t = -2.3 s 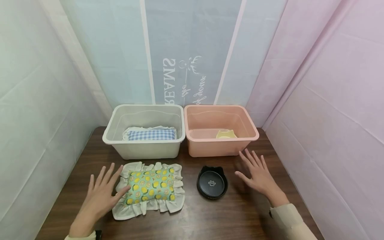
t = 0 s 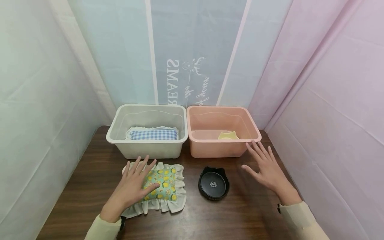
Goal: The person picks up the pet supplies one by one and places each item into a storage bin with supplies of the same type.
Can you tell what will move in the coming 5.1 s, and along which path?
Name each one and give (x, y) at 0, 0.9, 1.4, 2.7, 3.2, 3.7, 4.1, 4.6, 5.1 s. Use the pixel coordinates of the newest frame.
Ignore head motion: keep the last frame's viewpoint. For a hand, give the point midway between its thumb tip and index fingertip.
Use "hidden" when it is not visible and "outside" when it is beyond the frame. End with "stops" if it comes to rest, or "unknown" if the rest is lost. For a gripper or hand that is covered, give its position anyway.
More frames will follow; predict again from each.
left hand: (159, 174) (167, 175) (172, 176) (186, 178) unknown
right hand: (249, 156) (249, 150) (248, 148) (247, 137) (248, 131) (248, 129) stops

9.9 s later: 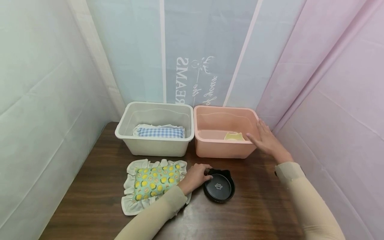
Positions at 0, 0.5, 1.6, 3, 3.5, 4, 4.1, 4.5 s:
black cat-ear pet bowl: (219, 186) (220, 186) (221, 174) (220, 152) (218, 143) (217, 139) (217, 138) (215, 134)
left hand: (216, 174) (216, 174) (215, 160) (212, 138) (211, 130) (209, 127) (209, 126) (208, 122)

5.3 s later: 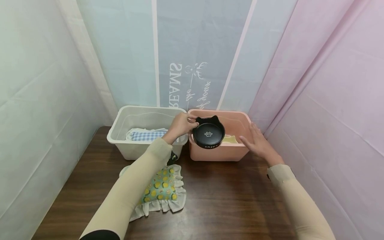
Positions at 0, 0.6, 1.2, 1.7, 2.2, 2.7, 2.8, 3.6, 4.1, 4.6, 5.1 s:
left hand: (201, 121) (201, 118) (200, 117) (203, 118) (206, 119) (208, 120) (208, 121) (207, 125) (207, 126) (207, 128) (207, 129)

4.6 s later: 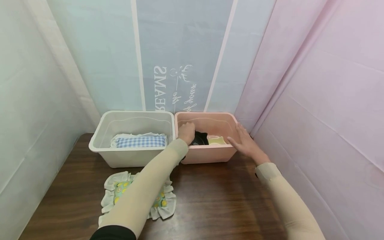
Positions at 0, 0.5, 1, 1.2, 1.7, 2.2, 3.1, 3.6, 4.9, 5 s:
left hand: (195, 130) (195, 131) (194, 134) (194, 135) (194, 135) (194, 135) (198, 134) (197, 129) (170, 134) (168, 136)

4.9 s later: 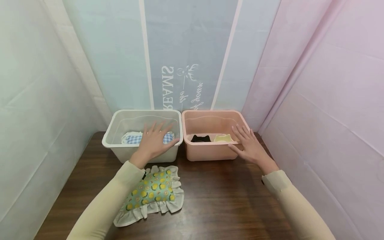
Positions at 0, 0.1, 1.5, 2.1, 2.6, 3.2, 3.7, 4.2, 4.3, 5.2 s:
left hand: (178, 132) (175, 133) (149, 147) (140, 157) (133, 156) (127, 154) (124, 149) (124, 145) (124, 144) (124, 136)

